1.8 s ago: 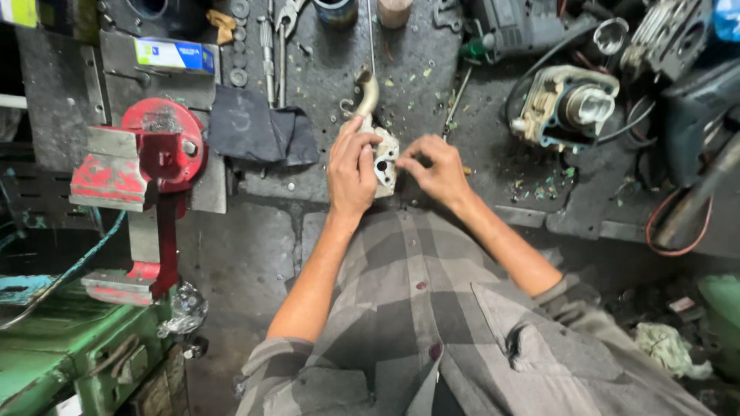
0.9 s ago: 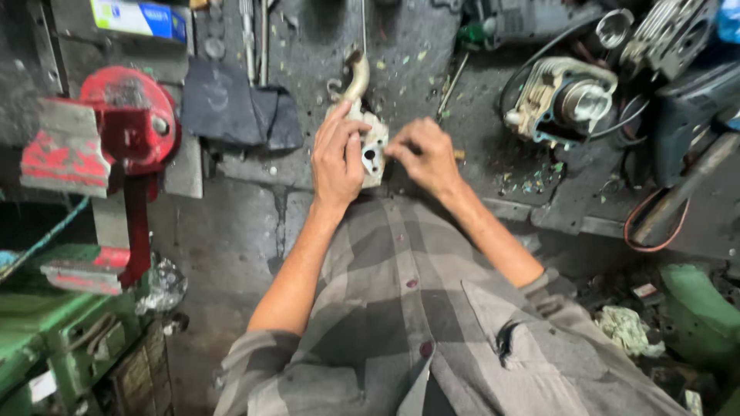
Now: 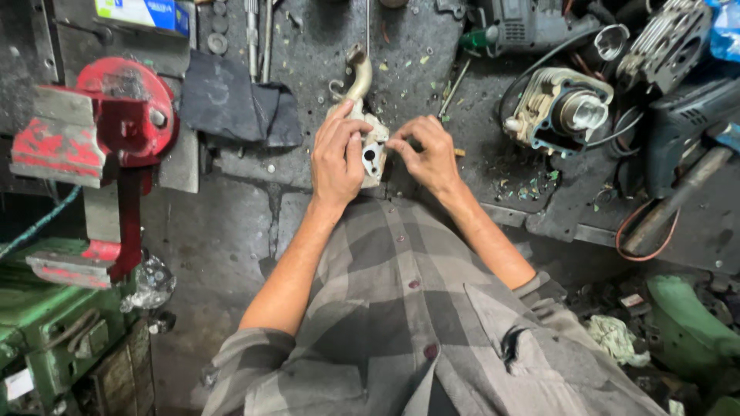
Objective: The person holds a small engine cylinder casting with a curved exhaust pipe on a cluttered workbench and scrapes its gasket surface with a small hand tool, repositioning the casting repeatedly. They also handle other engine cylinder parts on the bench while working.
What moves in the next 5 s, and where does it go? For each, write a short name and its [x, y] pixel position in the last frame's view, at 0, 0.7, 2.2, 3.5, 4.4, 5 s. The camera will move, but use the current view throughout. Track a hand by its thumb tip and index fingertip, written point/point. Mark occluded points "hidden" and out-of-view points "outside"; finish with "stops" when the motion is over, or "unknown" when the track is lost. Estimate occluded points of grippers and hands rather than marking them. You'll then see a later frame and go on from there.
small thin scraper blade: [385, 142] [387, 141] [390, 143] [374, 154] [367, 140] [383, 117]
left hand: [355, 134]/[366, 129] [356, 132]/[367, 126] [358, 133]/[368, 128] [348, 124]/[359, 118] [349, 113]/[361, 106] [355, 119]/[366, 113]
right hand: [392, 145]/[400, 143] [390, 140]/[400, 138] [397, 142]/[403, 140] [378, 155]/[384, 145] [370, 145]/[378, 137] [386, 120]/[395, 118]

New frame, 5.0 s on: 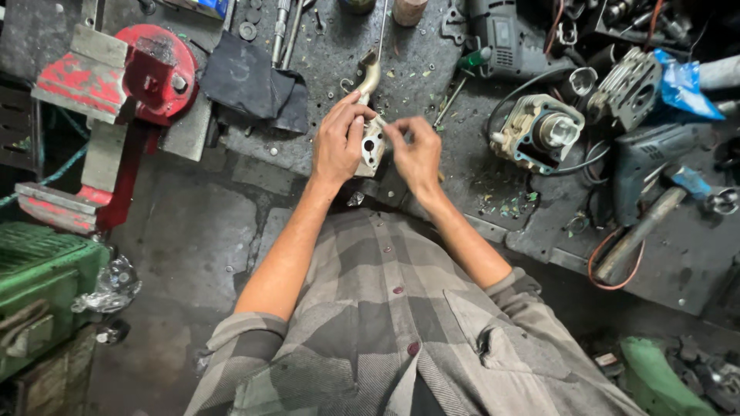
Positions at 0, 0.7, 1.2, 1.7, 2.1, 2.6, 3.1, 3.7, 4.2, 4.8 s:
engine cylinder casting with curved pipe: [367, 136] [368, 138] [366, 138] [359, 133] [348, 126] [345, 153] [359, 146] [332, 119] [332, 119] [336, 127]
small thin scraper blade: [383, 125] [377, 163] [381, 147] hidden hidden hidden hidden hidden hidden [391, 180]
left hand: [359, 117]/[369, 114] [362, 120]/[371, 117] [359, 118]/[368, 117] [363, 144]/[341, 104] [345, 137]/[327, 107] [304, 139]/[340, 134] [350, 157]/[368, 161] [352, 159]/[386, 163] [340, 142]/[355, 144] [321, 98]/[325, 86]
right hand: [386, 127]/[393, 127] [377, 158]/[385, 153] [378, 158]/[384, 151] [401, 131]/[407, 128] [429, 143]/[434, 141] [436, 146]/[440, 143] [432, 150]/[436, 147] [426, 156]/[428, 152] [409, 165]/[416, 158] [390, 181]/[391, 177]

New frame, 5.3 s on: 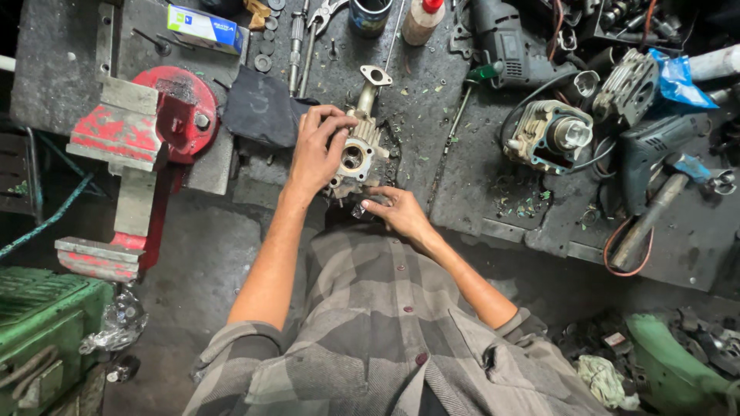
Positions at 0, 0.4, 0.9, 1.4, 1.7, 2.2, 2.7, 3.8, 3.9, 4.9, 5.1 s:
engine cylinder casting with curved pipe: [355, 150] [356, 152] [353, 151] [348, 153] [348, 153] [348, 153] [348, 153] [352, 152] [349, 157] [324, 151] [327, 152]
small thin scraper blade: [363, 195] [365, 198] [372, 197] [403, 212] [408, 235] [397, 221] [386, 207] hidden hidden hidden hidden
left hand: [346, 130]/[355, 118] [348, 134]/[354, 122] [342, 129]/[349, 121] [402, 209]/[408, 194] [405, 241]/[409, 231] [287, 243]/[240, 207] [303, 184]/[294, 161] [355, 99]/[357, 83] [363, 84]/[371, 82] [306, 101]/[279, 81] [292, 118]/[260, 103]
right hand: [363, 202]/[365, 192] [363, 197]/[361, 193] [374, 196]/[373, 195] [404, 215]/[400, 211] [410, 241]/[398, 229] [400, 248]/[402, 227] [392, 214]/[383, 202] [386, 214]/[387, 188] [384, 215]/[381, 190] [420, 153]/[423, 130] [404, 156]/[399, 133]

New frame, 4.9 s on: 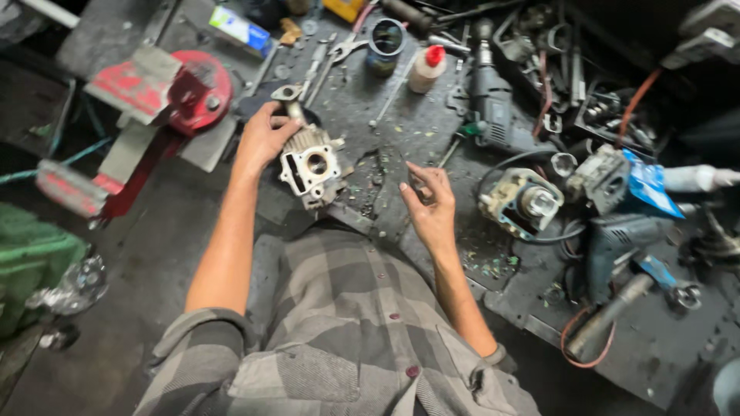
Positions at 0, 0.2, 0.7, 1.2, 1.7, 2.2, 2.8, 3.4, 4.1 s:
small thin scraper blade: hidden hidden [360, 201] [360, 206] [359, 211] [360, 201] [356, 210] [362, 205] [355, 215]
left hand: [310, 112]/[293, 91] [293, 124]/[270, 104] [354, 202]/[322, 149] [358, 204]/[326, 149] [357, 209]/[330, 150] [361, 197]/[332, 148] [356, 208]/[327, 143] [362, 198]/[328, 142] [355, 210]/[333, 150]
right hand: [402, 188]/[408, 167] [386, 185]/[386, 163] [364, 206]/[369, 198] [362, 210]/[369, 204] [362, 215]/[367, 208] [363, 204]/[369, 200] [359, 212]/[367, 208] [363, 208]/[373, 209] [358, 217]/[367, 216]

